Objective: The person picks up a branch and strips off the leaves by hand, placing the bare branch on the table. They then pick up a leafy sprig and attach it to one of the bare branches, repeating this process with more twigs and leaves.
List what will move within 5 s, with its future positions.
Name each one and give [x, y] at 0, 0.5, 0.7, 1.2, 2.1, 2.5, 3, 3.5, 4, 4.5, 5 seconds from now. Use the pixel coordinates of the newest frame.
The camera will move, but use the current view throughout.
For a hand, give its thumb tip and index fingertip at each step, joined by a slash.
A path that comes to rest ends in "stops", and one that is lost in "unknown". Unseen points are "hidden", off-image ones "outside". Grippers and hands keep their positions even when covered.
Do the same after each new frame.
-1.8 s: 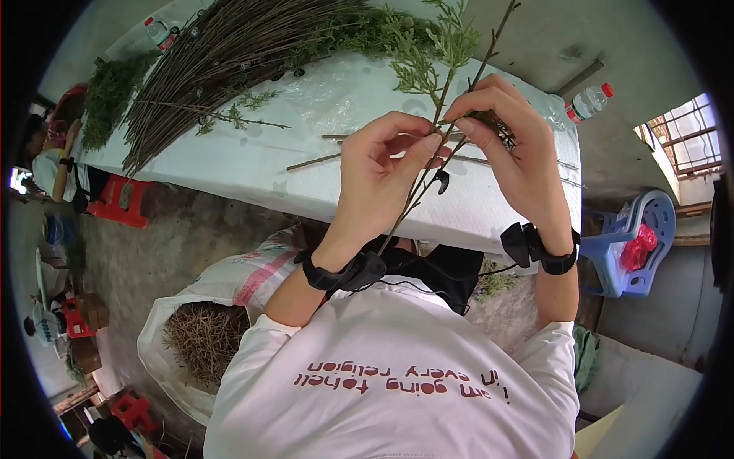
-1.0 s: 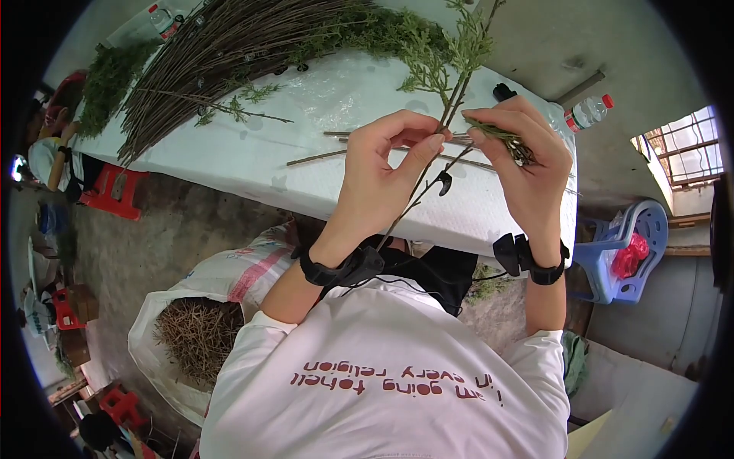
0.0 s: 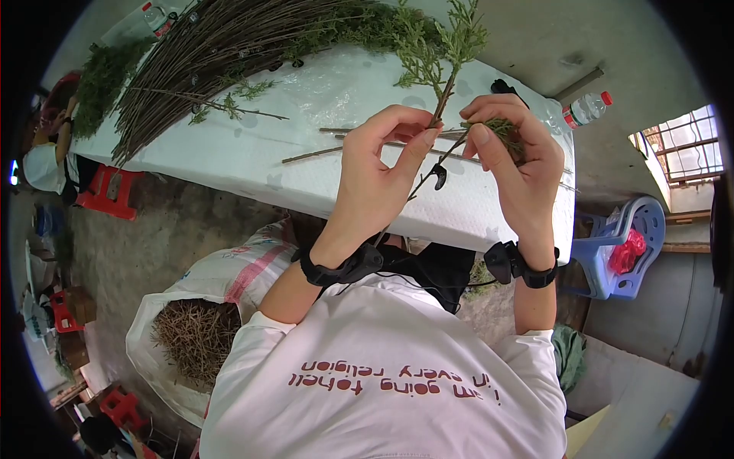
green cypress sprig: [500, 135] [488, 125] [487, 124] [485, 123] [480, 123] [480, 123] [478, 122] [475, 121] [473, 121] [472, 122] [473, 113]
right hand: [478, 124]/[476, 114] [468, 128]/[463, 123] [467, 128]/[462, 122] [466, 128]/[461, 124] [474, 129]/[471, 117] [470, 130]/[469, 121] [473, 128]/[469, 122] [469, 128]/[470, 121] [471, 126]/[470, 122] [471, 128]/[466, 121] [457, 117]/[449, 105]

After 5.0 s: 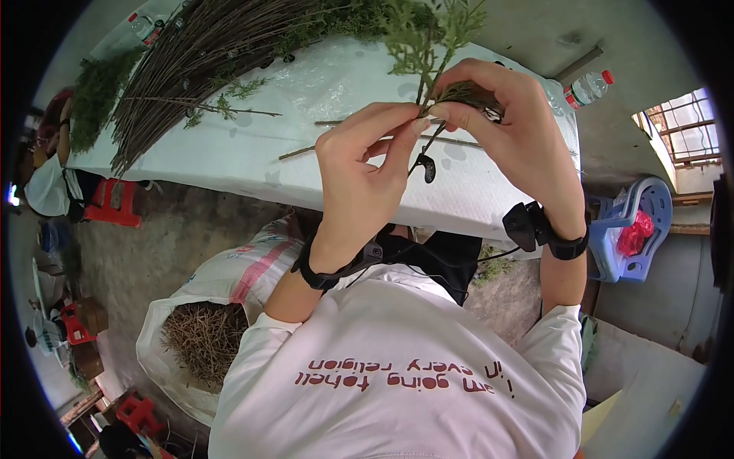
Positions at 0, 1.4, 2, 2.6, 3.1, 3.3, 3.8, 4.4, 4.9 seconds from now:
forked brown branch with green sprigs: [421, 106] [346, 117] [391, 118] [438, 143] [454, 152] [460, 166] [454, 171] [446, 171] [442, 171]
green cypress sprig: [468, 96] [344, 58] [396, 66] [457, 105] [479, 126] [493, 143] [488, 144] [483, 146] [476, 142]
green cypress sprig: hidden [478, 80] [574, 158] [534, 154] [527, 162] [535, 159] [536, 164] [535, 165] [537, 157]
left hand: [412, 123]/[419, 113] [377, 118]/[340, 86] [414, 123]/[398, 99] [475, 154]/[463, 136] [486, 166]/[485, 155] [495, 176]/[497, 168] [499, 183]/[502, 172] [495, 185]/[498, 176] [493, 184]/[493, 182]
right hand: [450, 101]/[442, 89] [468, 81]/[469, 79] [585, 166]/[579, 153] [529, 163]/[523, 152] [518, 171]/[514, 158] [522, 173]/[519, 155] [518, 181]/[518, 161] [517, 184]/[517, 162] [527, 173]/[531, 159]

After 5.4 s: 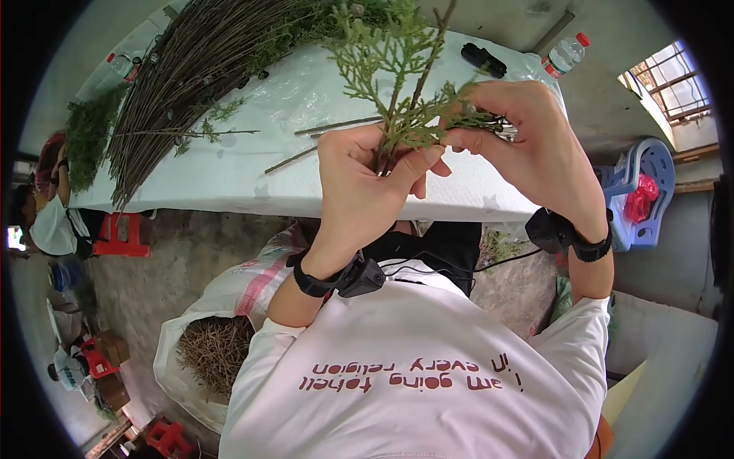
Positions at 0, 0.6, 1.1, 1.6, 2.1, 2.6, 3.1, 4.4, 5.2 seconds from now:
forked brown branch with green sprigs: [385, 151] [362, 143] [274, 145] [264, 143] [253, 152] [280, 137] [305, 147] [299, 155] [308, 151]
green cypress sprig: [415, 120] [387, 105] [263, 100] [251, 99] [239, 112] [265, 85] [289, 91] [280, 101] [298, 100]
green cypress sprig: [476, 119] [446, 98] [301, 67] [284, 67] [272, 80] [292, 63] [326, 68] [317, 74] [344, 74]
green cypress sprig: hidden hidden hidden hidden [360, 17] [375, 80] [389, 152] [387, 159] [426, 119]
left hand: [436, 150]/[441, 148] [406, 132]/[411, 130] [306, 129]/[310, 116] [298, 133]/[300, 122] [288, 140]/[290, 130] [316, 129]/[309, 117] [351, 135]/[329, 129] [345, 153]/[319, 143] [352, 152]/[334, 138]
right hand: [460, 138]/[463, 123] [434, 112]/[427, 97] [386, 31]/[390, 28] [371, 17]/[375, 9] [366, 19]/[374, 17] [417, 70]/[403, 74] [423, 148]/[411, 150] [356, 179]/[360, 132] [385, 132]/[387, 112]

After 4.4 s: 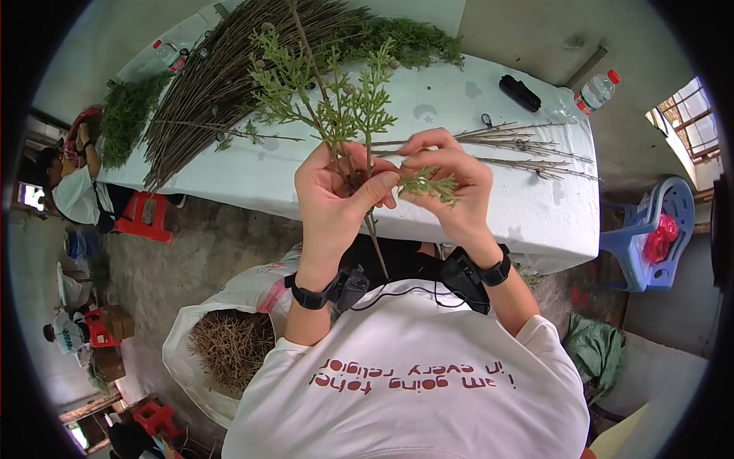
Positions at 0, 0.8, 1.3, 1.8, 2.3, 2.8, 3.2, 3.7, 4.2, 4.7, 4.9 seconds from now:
forked brown branch with green sprigs: [349, 170] [363, 169] [379, 170] [378, 172] [383, 177] [386, 180] [384, 178] [378, 174] [397, 146] [643, 280] [613, 317]
green cypress sprig: [336, 117] [354, 119] [384, 122] [386, 122] [391, 131] [394, 133] [391, 131] [386, 128] [415, 92] hidden hidden
green cypress sprig: [373, 98] [398, 101] [431, 101] [435, 99] [440, 102] [435, 103] [430, 102] [416, 103] [487, 75] hidden hidden
green cypress sprig: [428, 184] [466, 150] [459, 141] [451, 144] [457, 150] [451, 150] [445, 151] [435, 152] [500, 126] hidden hidden
left hand: [391, 173]/[368, 161] [398, 174]/[383, 159] [406, 178]/[405, 167] [405, 177]/[406, 170] [409, 180]/[410, 174] [409, 177]/[413, 175] [406, 175]/[408, 174] [400, 173]/[401, 173] [455, 154]/[457, 145] [535, 205]/[537, 174] [492, 202]/[494, 177]
right hand: [398, 198]/[406, 156] [428, 159]/[431, 140] [434, 148]/[430, 135] [426, 154]/[424, 140] [422, 161]/[435, 139] [416, 166]/[431, 143] [412, 166]/[423, 147] [404, 164]/[411, 144] [438, 218]/[442, 189] [622, 295]/[627, 286] [604, 321]/[606, 316]

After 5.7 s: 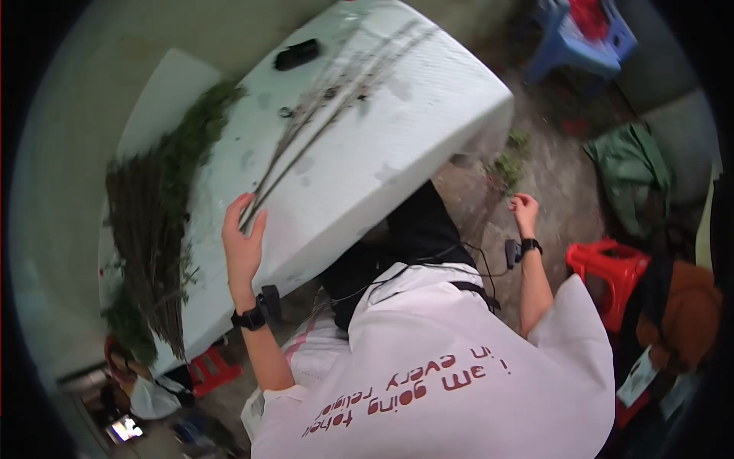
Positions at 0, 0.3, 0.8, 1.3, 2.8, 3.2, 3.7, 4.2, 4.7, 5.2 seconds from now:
bare brown forked branch: [300, 124] [300, 124] [297, 151] [383, 134] [298, 262] [299, 265] [309, 253] [296, 247] [294, 243] [304, 215]
small clump of green sprigs: hidden hidden hidden hidden [211, 112] [214, 130] [229, 181] stops
green cypress sprig: hidden hidden hidden hidden hidden hidden [263, 172] [266, 172] [244, 157] [207, 212]
left hand: [260, 212]/[251, 196] [214, 214]/[204, 204] [244, 206]/[240, 202] [273, 231]/[276, 224] [204, 299]/[206, 291] [209, 291]/[212, 283] [215, 280]/[219, 271] [199, 282]/[196, 265] [191, 287]/[193, 268] [201, 268]/[206, 250]
right hand: [518, 198]/[516, 195] [494, 119]/[490, 111] [374, 142]/[365, 139] [276, 153]/[267, 150] [209, 108]/[207, 80] [209, 134]/[206, 122] [239, 150]/[232, 142] [275, 162]/[259, 163] [254, 168]/[245, 160] [213, 226]/[207, 210]

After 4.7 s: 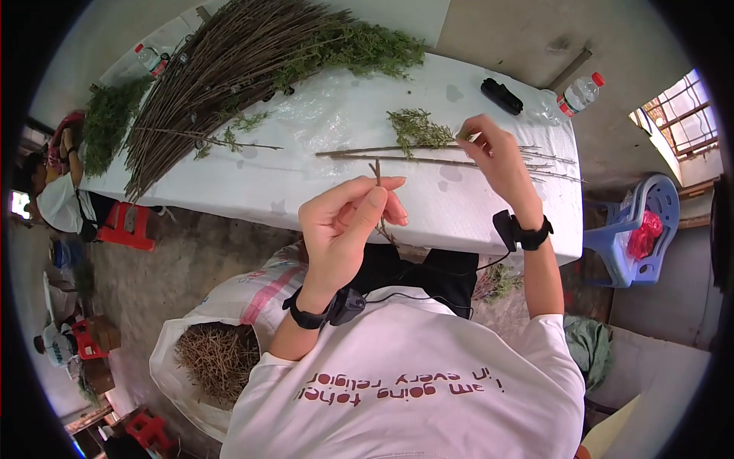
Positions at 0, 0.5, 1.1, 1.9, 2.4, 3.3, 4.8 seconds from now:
bare brown forked branch: [381, 216] [411, 203] [413, 205] [422, 201] [428, 204] [432, 200] [429, 195]
green cypress sprig: [470, 140] [490, 173] [475, 172] [483, 156] [482, 162] [487, 164] [466, 171]
left hand: [382, 194]/[399, 179] [417, 193]/[432, 184] [419, 197]/[432, 181] [422, 202]/[439, 194] [427, 210]/[436, 205] [423, 213]/[429, 204] [414, 211]/[423, 203]
right hand: [463, 153]/[464, 140] [474, 183]/[468, 160] [465, 186]/[458, 157] [469, 172]/[461, 156] [463, 179]/[455, 162] [459, 184]/[468, 158] [442, 187]/[445, 168]

